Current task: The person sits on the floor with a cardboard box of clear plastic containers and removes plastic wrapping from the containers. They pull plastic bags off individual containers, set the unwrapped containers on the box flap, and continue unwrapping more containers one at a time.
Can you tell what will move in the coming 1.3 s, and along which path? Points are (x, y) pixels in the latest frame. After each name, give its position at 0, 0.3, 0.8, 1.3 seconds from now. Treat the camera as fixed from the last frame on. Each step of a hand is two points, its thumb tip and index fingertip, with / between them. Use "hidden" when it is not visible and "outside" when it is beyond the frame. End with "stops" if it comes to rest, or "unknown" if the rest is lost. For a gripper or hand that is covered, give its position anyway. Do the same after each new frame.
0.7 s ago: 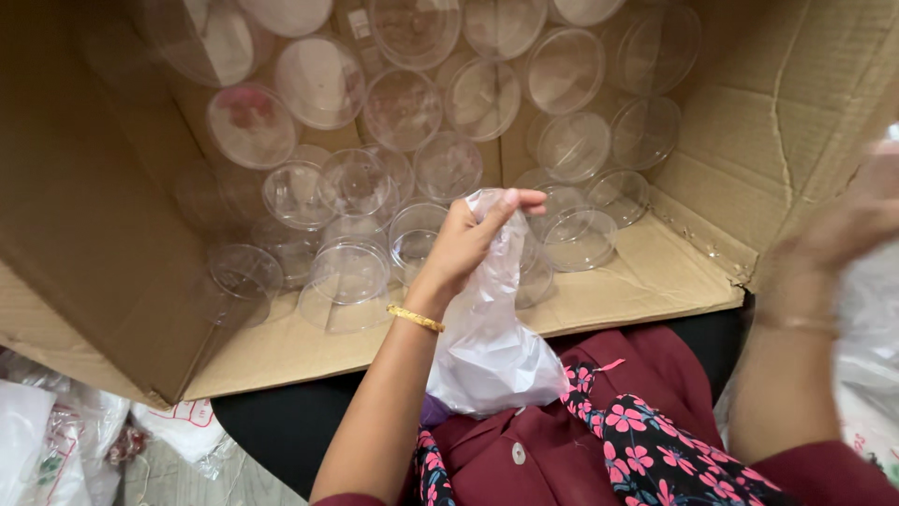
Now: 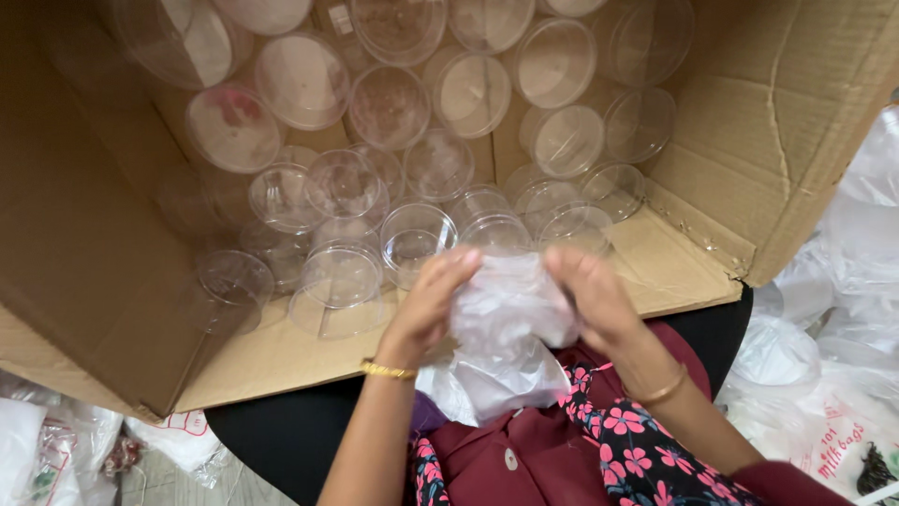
thin translucent plastic bag: (508, 301) (500, 312) (503, 304) (541, 342)
left hand: (471, 261)/(485, 262) (447, 290)/(454, 295) (468, 257)/(478, 249) (469, 328)/(461, 337)
right hand: (550, 263)/(544, 280) (623, 278)/(607, 280) (546, 269)/(534, 264) (655, 322)/(634, 335)

